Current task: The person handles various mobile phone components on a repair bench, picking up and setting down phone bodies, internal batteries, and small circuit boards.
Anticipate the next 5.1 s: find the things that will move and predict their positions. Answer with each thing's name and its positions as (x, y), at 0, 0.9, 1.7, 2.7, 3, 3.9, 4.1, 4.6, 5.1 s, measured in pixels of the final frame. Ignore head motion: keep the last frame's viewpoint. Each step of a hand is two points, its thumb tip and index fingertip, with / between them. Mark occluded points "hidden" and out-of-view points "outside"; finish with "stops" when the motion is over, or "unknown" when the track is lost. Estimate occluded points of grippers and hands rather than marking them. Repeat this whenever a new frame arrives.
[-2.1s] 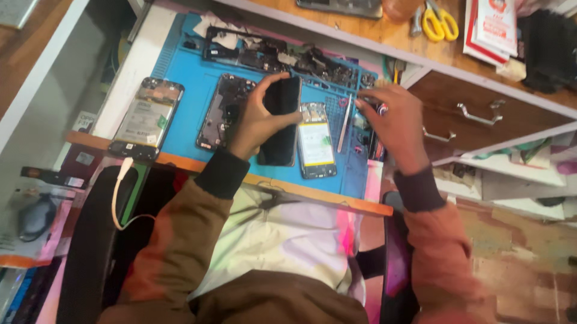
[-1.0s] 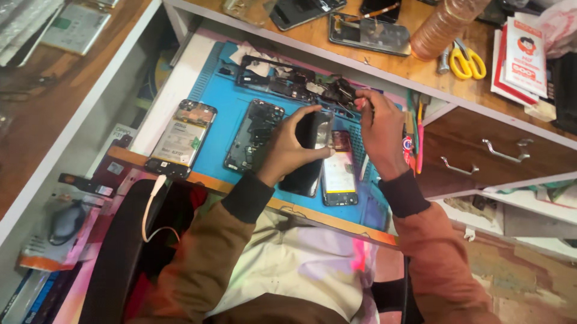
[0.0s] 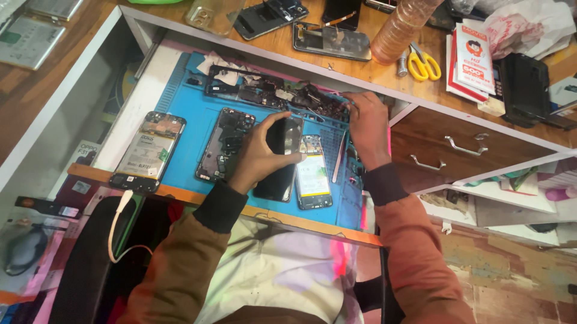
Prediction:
black phone screen panel: (280, 157) (292, 155) (294, 168) (287, 169) (273, 173) (177, 139) (199, 121) (214, 87) (185, 80)
left hand: (300, 158)/(289, 113) (310, 149)/(295, 106) (298, 194)/(273, 127) (281, 167)/(285, 141) (269, 155)/(282, 146) (196, 128)/(180, 98) (214, 142)/(178, 71) (207, 110)/(232, 53) (190, 99)/(199, 59)
right hand: (351, 106)/(345, 94) (316, 162)/(285, 154) (321, 163)/(282, 158) (328, 165)/(293, 153) (313, 172)/(282, 161) (298, 193)/(322, 158) (296, 193)/(330, 152) (295, 194)/(327, 154) (295, 193)/(325, 154)

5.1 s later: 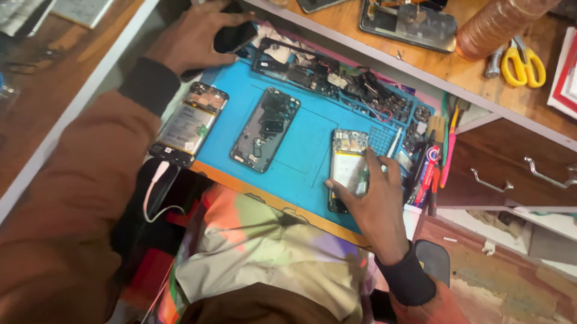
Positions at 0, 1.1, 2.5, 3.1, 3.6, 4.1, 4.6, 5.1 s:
black phone screen panel: (229, 38) (228, 36) (275, 64) (264, 67) stops
left hand: (232, 61)/(247, 14) (244, 49)/(239, 11) (267, 91)/(302, 66) (266, 111)/(269, 89) (280, 162)/(262, 127) (269, 155)/(261, 141) (253, 141)/(255, 137) (244, 139)/(248, 139)
right hand: (329, 185)/(372, 147) (330, 185)/(372, 148) (329, 186)/(372, 149) (331, 185)/(375, 149) (332, 183)/(371, 151) (335, 181)/(371, 152) (320, 174)/(344, 143) (264, 146)/(260, 135)

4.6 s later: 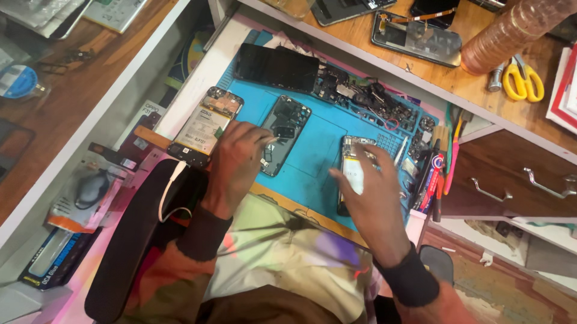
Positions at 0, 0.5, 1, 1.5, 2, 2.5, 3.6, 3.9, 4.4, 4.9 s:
small silver camera module: (274, 140) (269, 142) (269, 138) (276, 135) (272, 136) (262, 130) (286, 141) (314, 154) (350, 140) (348, 140)
left hand: (267, 139)/(269, 136) (258, 137)/(262, 138) (262, 134)/(258, 136) (269, 130)/(264, 132) (266, 131)/(262, 133) (255, 129)/(256, 128) (280, 137)/(283, 124) (312, 153)/(312, 136) (346, 138)/(346, 133) (343, 137)/(343, 136)
right hand: (333, 173)/(356, 144) (277, 145)/(274, 134) (288, 137)/(287, 133) (279, 145)/(277, 137) (278, 146)/(275, 142) (283, 150)/(278, 138) (295, 150)/(289, 124) (314, 170)/(317, 144) (356, 147)/(358, 133) (356, 148)/(358, 135)

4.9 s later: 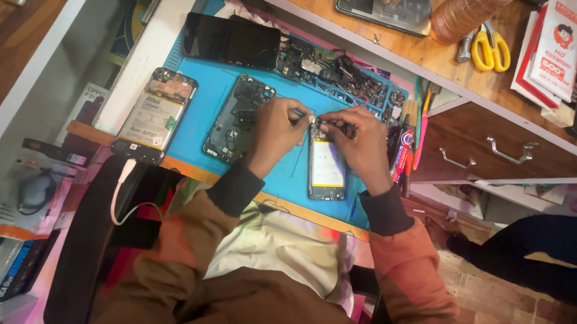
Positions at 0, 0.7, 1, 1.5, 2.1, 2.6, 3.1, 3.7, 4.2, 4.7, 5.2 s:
small dark camera module: hidden hidden hidden hidden hidden hidden hidden hidden (217, 131) (306, 125) (321, 116)
left hand: (309, 117)/(310, 116) (311, 118)/(309, 117) (312, 120)/(308, 121) (312, 121)/(309, 120) (309, 120)/(308, 119) (309, 120)/(306, 121) (310, 120)/(307, 122) (257, 118)/(260, 111) (213, 131)/(217, 129) (305, 128)/(302, 120) (316, 118)/(322, 113)
right hand: (323, 129)/(324, 114) (323, 129)/(324, 119) (325, 131)/(322, 122) (326, 132)/(323, 122) (325, 131)/(323, 122) (326, 132)/(323, 123) (327, 133)/(323, 124) (322, 134)/(321, 123) (335, 121)/(334, 113) (361, 108)/(361, 101) (346, 116)/(345, 108)

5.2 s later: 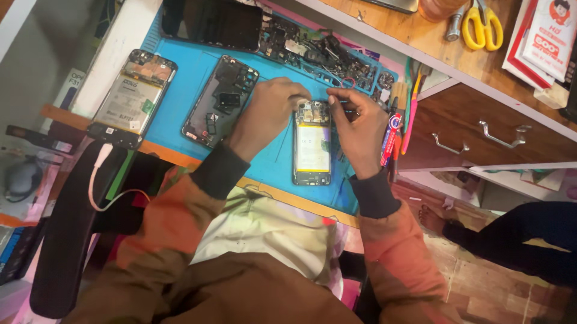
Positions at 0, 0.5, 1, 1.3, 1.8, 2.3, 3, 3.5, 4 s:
small dark camera module: (307, 100) (302, 90) (313, 100) (317, 101) (307, 109) (298, 110) stops
left hand: (301, 102)/(308, 97) (299, 92)/(304, 85) (308, 95)/(310, 91) (313, 103)/(313, 95) (295, 90)/(296, 83) (295, 110)/(289, 108) (297, 113)/(291, 114) stops
right hand: (332, 99)/(331, 90) (336, 99)/(332, 89) (318, 106)/(315, 102) (322, 103)/(318, 95) (313, 110)/(316, 87) (314, 120)/(304, 110) (306, 118)/(307, 110) stops

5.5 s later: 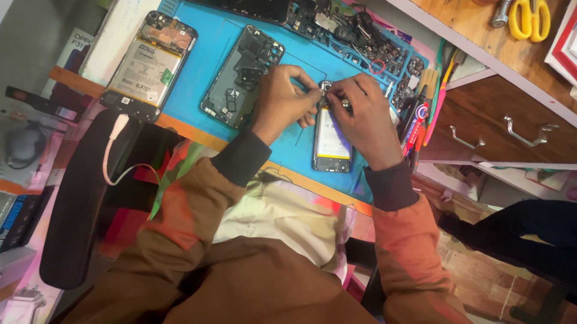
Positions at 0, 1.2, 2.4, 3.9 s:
tiny phone component: hidden hidden (228, 110) (354, 83)
left hand: (319, 93)/(314, 94) (319, 94)/(314, 97) (225, 110)/(216, 107) (350, 83)/(347, 77)
right hand: (331, 99)/(334, 92) (333, 99)/(334, 89) (341, 85)/(343, 78) (366, 85)/(365, 77)

